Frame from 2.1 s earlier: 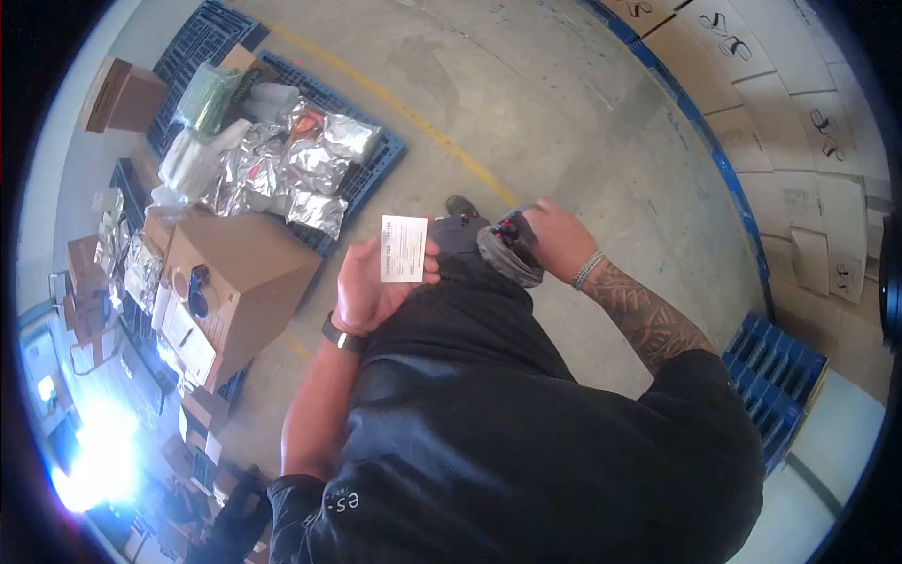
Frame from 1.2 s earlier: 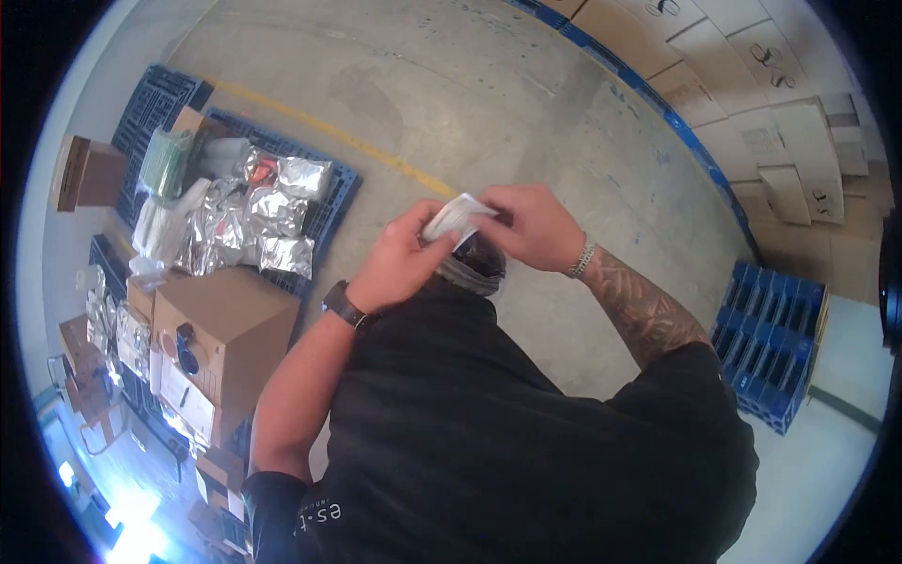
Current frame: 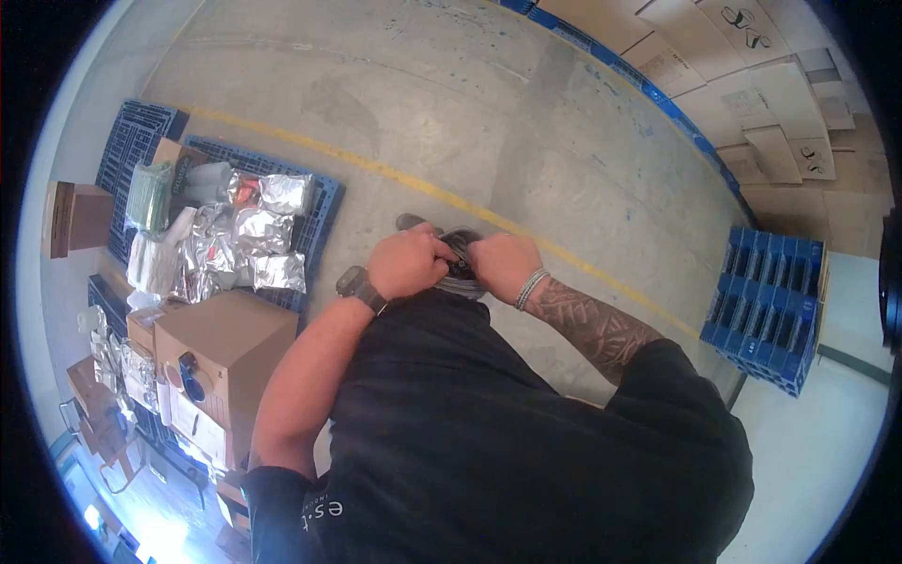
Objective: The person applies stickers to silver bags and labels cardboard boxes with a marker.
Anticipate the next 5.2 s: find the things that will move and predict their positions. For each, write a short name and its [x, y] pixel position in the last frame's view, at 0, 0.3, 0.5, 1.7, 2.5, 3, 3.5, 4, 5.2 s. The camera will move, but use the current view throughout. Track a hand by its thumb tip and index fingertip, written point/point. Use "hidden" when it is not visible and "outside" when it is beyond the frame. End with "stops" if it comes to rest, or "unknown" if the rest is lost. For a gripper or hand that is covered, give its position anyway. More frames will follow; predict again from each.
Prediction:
stack of white labels with yellow backing: hidden hidden hidden hidden [477, 248] [428, 206] [385, 220] [300, 269] [254, 375]
left hand: [442, 263]/[452, 258] [441, 263]/[454, 251] [440, 267]/[455, 251] [447, 269]/[452, 262] [448, 264]/[446, 234] [435, 213]/[446, 214] [394, 219]/[400, 211] [291, 273]/[307, 245] [258, 362]/[249, 340]
right hand: [479, 262]/[483, 263] [480, 258]/[483, 254] [478, 266]/[483, 262] [479, 250]/[481, 247] [484, 250]/[483, 244] [494, 262]/[494, 253] [490, 248]/[487, 238] [358, 278]/[343, 269] [245, 356]/[225, 345]

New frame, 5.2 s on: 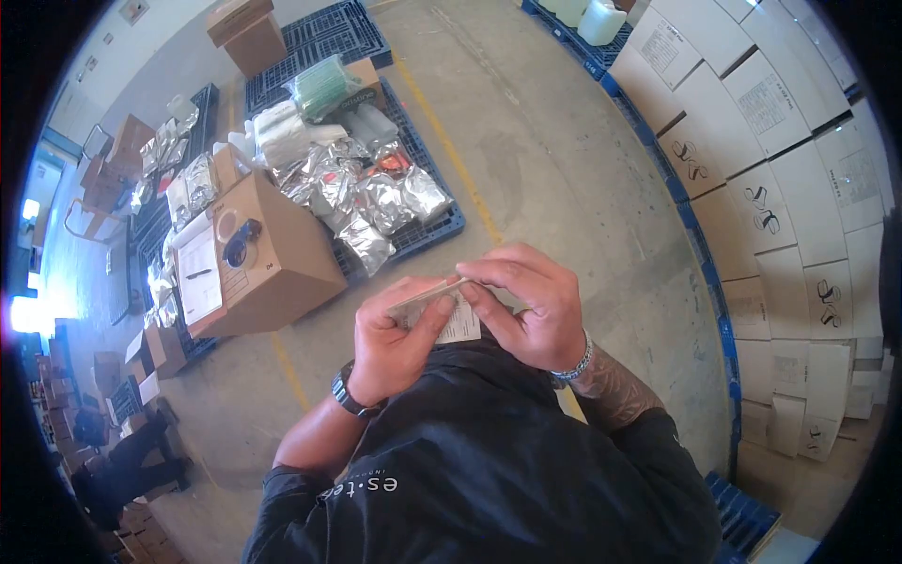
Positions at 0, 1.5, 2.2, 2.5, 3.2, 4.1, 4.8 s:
stack of white labels with yellow backing: [445, 307] [427, 375] [426, 371] [425, 369] [416, 371] [411, 367] [397, 349]
left hand: [447, 301]/[453, 281] [447, 369]/[455, 345] [443, 364]/[453, 342] [439, 363]/[451, 342] [432, 363]/[443, 338] [426, 359]/[436, 334] [409, 343]/[417, 315]
right hand: [470, 290]/[471, 269] [481, 345]/[503, 346] [482, 327]/[512, 336] [476, 333]/[505, 338] [472, 328]/[513, 345] [466, 329]/[493, 334] [455, 321]/[481, 321]

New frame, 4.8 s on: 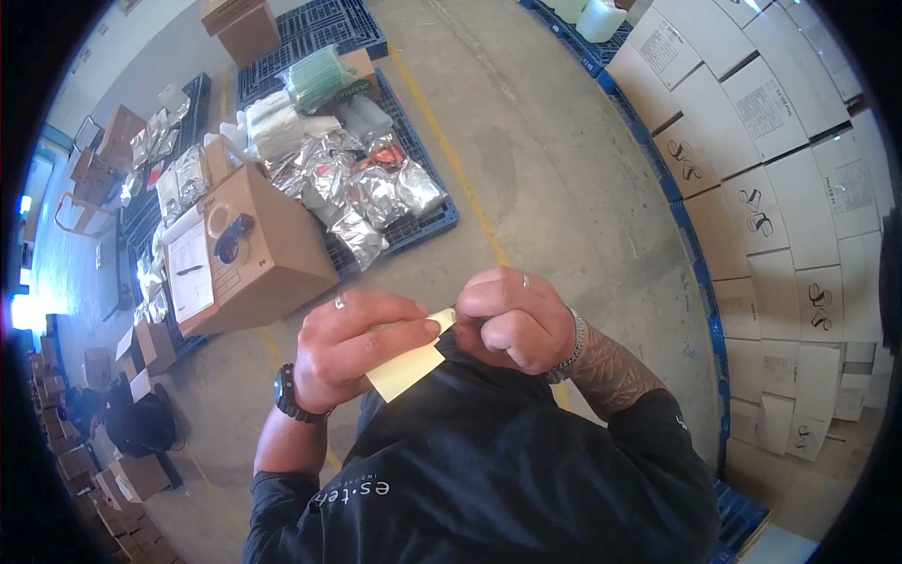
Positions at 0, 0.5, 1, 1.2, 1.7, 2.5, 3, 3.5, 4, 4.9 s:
stack of white labels with yellow backing: [409, 361] [388, 347] [375, 292] [372, 288] [344, 237] [393, 215] [410, 208] [367, 201] [325, 197] [319, 200]
white printed sticker: hidden hidden [426, 316] [430, 303] [445, 197] [419, 196] [416, 189] [409, 187] stops
yellow sticker backing paper: hidden hidden hidden hidden [378, 227] [421, 216] [424, 209] [396, 197] [351, 179] [352, 179]
left hand: [420, 354]/[430, 326] [401, 333]/[409, 308] [400, 294]/[402, 265] [408, 291]/[410, 276] [359, 231]/[363, 234] [415, 218]/[414, 220] [417, 208]/[414, 207] [360, 194]/[373, 194] [328, 193]/[330, 192] [331, 194]/[327, 184]
right hand: [466, 330]/[495, 332] [453, 312]/[492, 314] [427, 285]/[481, 296] [427, 285]/[447, 281] [459, 190]/[458, 195] [424, 192]/[429, 191] [422, 180]/[431, 170] [394, 178]/[394, 186] [338, 187]/[334, 176] [341, 193]/[339, 176]

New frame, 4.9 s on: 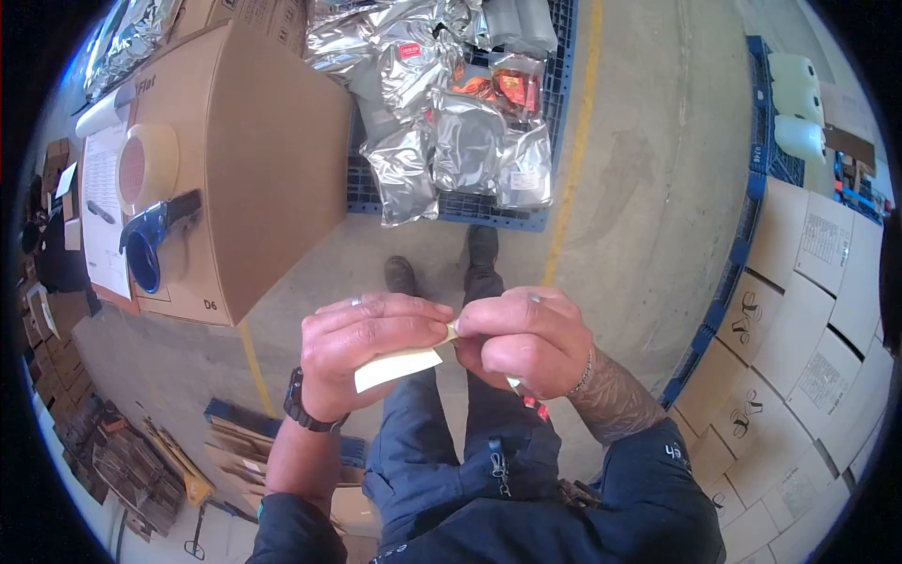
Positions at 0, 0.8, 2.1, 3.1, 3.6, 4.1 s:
yellow sticker backing paper: [514, 382] [518, 383] [493, 306] [493, 296] stops
left hand: [436, 350]/[441, 327] [439, 350]/[444, 323] [421, 358]/[438, 336] [414, 348]/[434, 325] [423, 353]/[439, 326] [418, 339]/[437, 320]
right hand: [458, 343]/[491, 351] [469, 353]/[491, 344] [463, 327]/[458, 339] [468, 320]/[456, 324] [469, 321]/[457, 322] [467, 323]/[467, 324]

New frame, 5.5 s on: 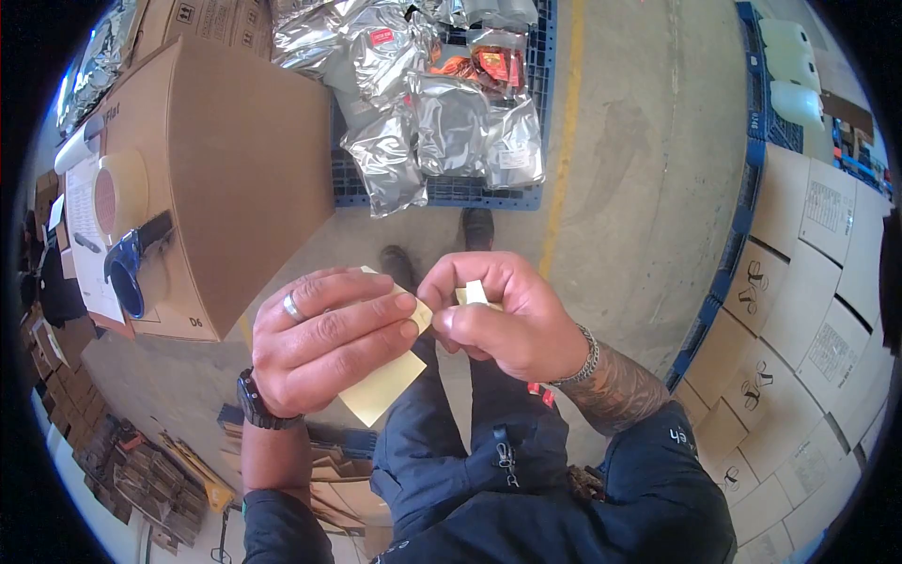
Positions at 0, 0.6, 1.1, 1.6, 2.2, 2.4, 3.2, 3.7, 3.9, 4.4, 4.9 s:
stack of white labels with yellow backing: [386, 369] [376, 358] [369, 303] [360, 243] [418, 164] [416, 167] [407, 181] [367, 233] [362, 247] [360, 266] [370, 280]
white printed sticker: hidden hidden [458, 345] [453, 242] [448, 125] stops
yellow sticker backing paper: [472, 293] [501, 332] [487, 321] [508, 260] hidden hidden [459, 182] [469, 213] [454, 213] [423, 261] [433, 278]
yellow sticker backing paper: hidden hidden hidden [424, 263] [426, 179] [435, 157] [438, 199] [448, 227] hidden hidden hidden
left hand: [391, 345]/[405, 324] [411, 324]/[408, 306] [408, 309]/[420, 284] [399, 250]/[405, 243] [422, 167]/[424, 136] [429, 162]/[439, 124] [429, 186]/[422, 179] [362, 221]/[385, 218] [350, 234]/[376, 230] [352, 259]/[353, 245] [364, 279]/[356, 262]
right hand: [444, 323]/[433, 322] [442, 317]/[450, 303] [443, 305]/[448, 294] [463, 261]/[470, 249] [463, 137]/[468, 140] [462, 131]/[467, 135] [444, 181]/[447, 168] [448, 191]/[442, 201] [430, 204]/[433, 224] [396, 237]/[390, 223] [388, 270]/[389, 250]

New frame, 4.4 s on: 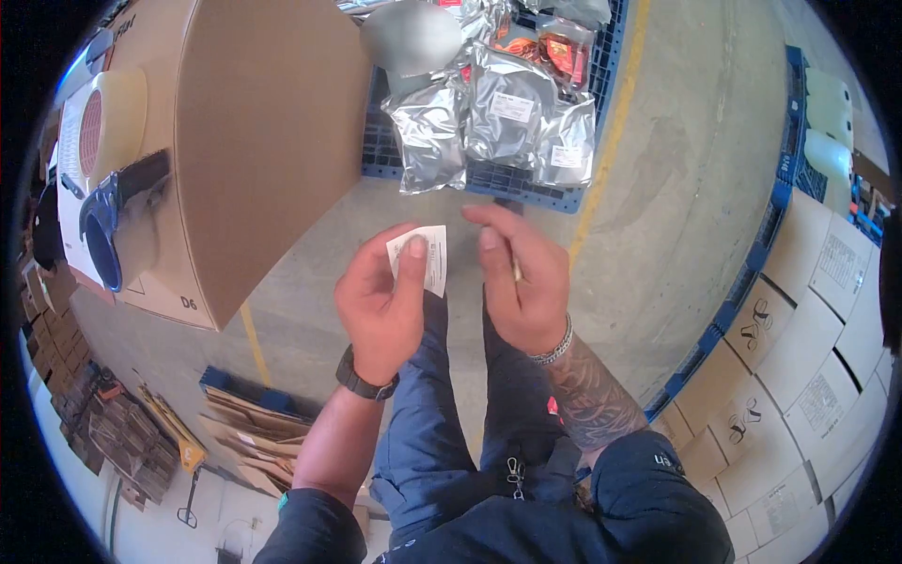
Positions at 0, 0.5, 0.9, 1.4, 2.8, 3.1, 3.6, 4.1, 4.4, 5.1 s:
stack of white labels with yellow backing: [421, 258] [441, 281] [458, 319] [471, 329] [485, 333] [486, 333] [487, 332] [491, 332] [473, 315] [480, 308]
yellow sticker backing paper: [516, 268] [527, 291] [555, 369] [551, 381] [561, 385] [563, 384] [558, 384] [558, 387] [559, 316] [552, 320]
left hand: [414, 248]/[414, 229] [432, 278]/[424, 254] [463, 313]/[464, 306] [462, 329]/[476, 319] [469, 339]/[484, 330] [472, 340]/[485, 331] [469, 341]/[484, 333] [471, 346]/[486, 336] [465, 342]/[473, 338] [478, 361]/[492, 348]
right hand: [486, 232]/[478, 213] [469, 272]/[476, 248] [489, 312]/[530, 330] [493, 326]/[542, 351] [495, 335]/[551, 355] [496, 326]/[554, 348] [496, 334]/[551, 354] [491, 336]/[549, 358] [521, 334]/[526, 320] [518, 339]/[511, 346]

